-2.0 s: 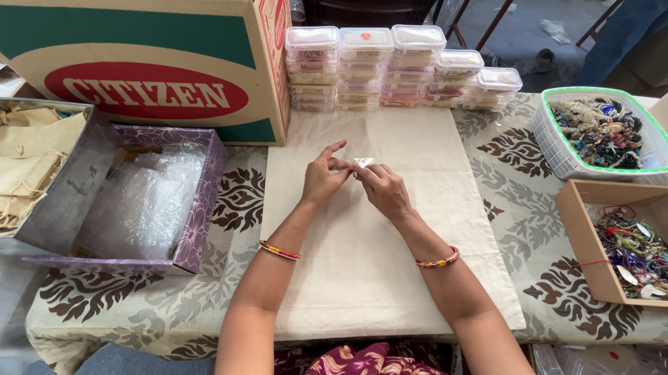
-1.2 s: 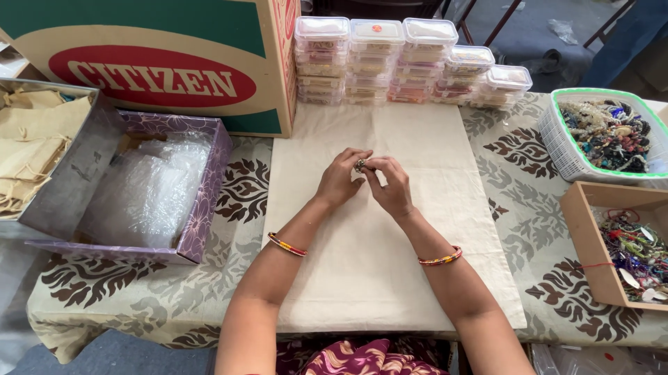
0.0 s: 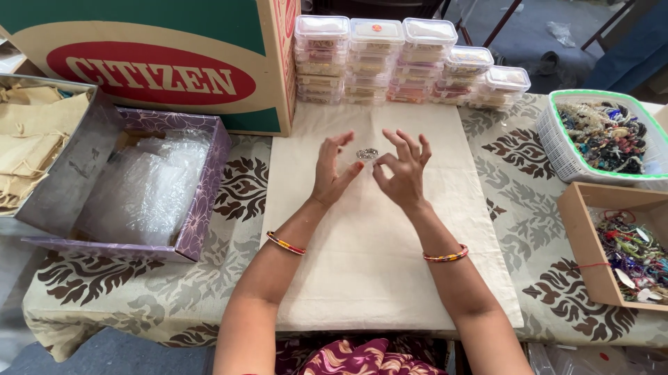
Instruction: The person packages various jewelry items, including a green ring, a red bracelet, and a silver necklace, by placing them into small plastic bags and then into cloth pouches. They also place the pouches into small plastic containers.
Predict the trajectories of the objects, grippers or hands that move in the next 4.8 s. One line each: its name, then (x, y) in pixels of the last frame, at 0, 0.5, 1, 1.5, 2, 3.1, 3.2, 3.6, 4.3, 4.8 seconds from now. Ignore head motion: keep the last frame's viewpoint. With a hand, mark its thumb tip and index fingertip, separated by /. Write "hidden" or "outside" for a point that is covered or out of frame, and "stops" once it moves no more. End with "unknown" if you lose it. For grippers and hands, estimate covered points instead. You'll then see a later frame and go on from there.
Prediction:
small clear plastic bag: (366, 148) (371, 159) (356, 144) (382, 154) (376, 156) (376, 168) (375, 160) (380, 156) (389, 156) (382, 169)
silver beaded jewelry piece: (366, 154) (363, 177) (351, 168) (359, 180) (362, 170) (348, 172) (346, 164) (356, 162) (363, 171) (365, 176)
left hand: (362, 164)/(351, 134) (353, 154)/(354, 148) (352, 159)/(351, 152) (356, 172)/(361, 160) (355, 168)/(356, 161) (343, 161)/(349, 159) (338, 157)/(345, 155) (349, 163)/(347, 158) (356, 165)/(356, 154) (356, 165)/(358, 162)
right hand: (375, 163)/(379, 163) (402, 141)/(403, 142) (399, 154)/(406, 147) (399, 156)/(400, 155) (395, 155)/(394, 151) (410, 156)/(402, 154) (411, 161)/(404, 153) (409, 151)/(412, 153) (378, 166)/(375, 159) (394, 158)/(396, 154)

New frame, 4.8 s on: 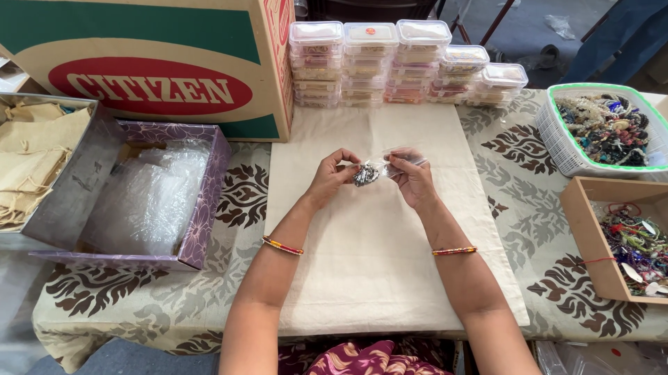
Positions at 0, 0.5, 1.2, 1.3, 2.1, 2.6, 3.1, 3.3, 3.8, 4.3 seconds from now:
small clear plastic bag: (382, 168) (385, 162) (372, 161) (370, 181) (371, 179) (372, 177) (373, 161) (373, 162) (363, 173) (358, 172)
left hand: (357, 165)/(358, 162) (358, 167)/(362, 165) (365, 171)/(364, 168) (365, 173)/(362, 169) (366, 175)/(361, 162) (360, 173)/(358, 169) (354, 166)/(355, 165) (359, 167)/(360, 162) (358, 166)/(356, 162) (344, 163)/(347, 163)
right hand: (394, 157)/(396, 153) (376, 161)/(369, 160) (376, 164)/(376, 160) (375, 166)/(375, 163) (371, 169)/(371, 160) (369, 174)/(366, 168) (368, 172)/(362, 171) (368, 171)/(364, 166) (372, 166)/(368, 160) (360, 184)/(360, 165)

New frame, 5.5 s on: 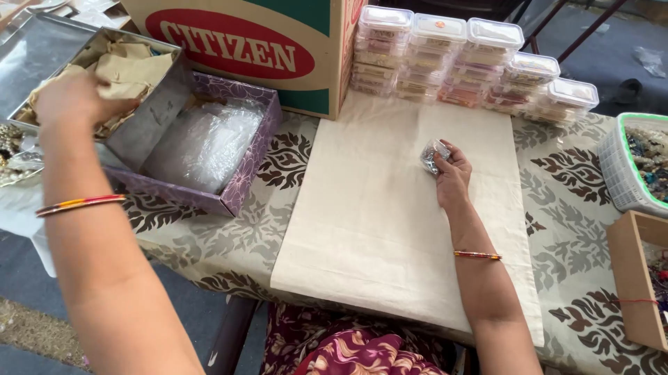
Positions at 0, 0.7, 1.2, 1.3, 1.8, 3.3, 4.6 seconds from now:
beige cloth pouch: (123, 83) (129, 73) (127, 76) (143, 46) (422, 176) (390, 137) (396, 149)
left hand: (130, 103)/(101, 83) (145, 99)/(119, 88) (109, 57)/(98, 61) (119, 16)/(120, 22) (399, 195)/(401, 178) (392, 165)/(404, 152) (386, 168)/(405, 163)
right hand: (437, 154)/(441, 141) (435, 156)/(439, 142) (435, 158)/(439, 144) (435, 159)/(439, 145) (437, 160)/(442, 145) (399, 170)/(397, 162) (387, 201)/(396, 173)

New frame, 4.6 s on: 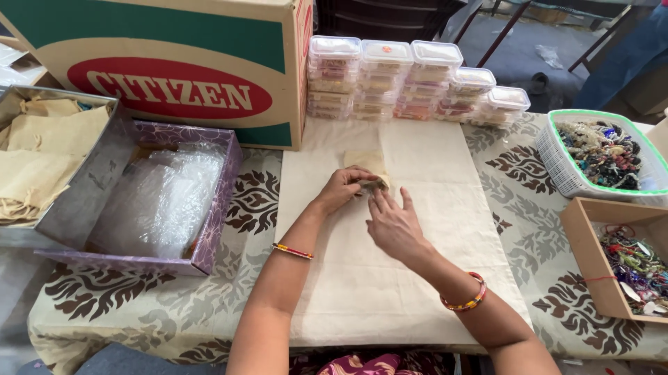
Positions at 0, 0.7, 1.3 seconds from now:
left hand: (360, 188)/(377, 181) (359, 184)/(374, 173) (353, 180)/(365, 173)
right hand: (367, 222)/(371, 193) (357, 209)/(362, 184) (355, 206)/(361, 188)

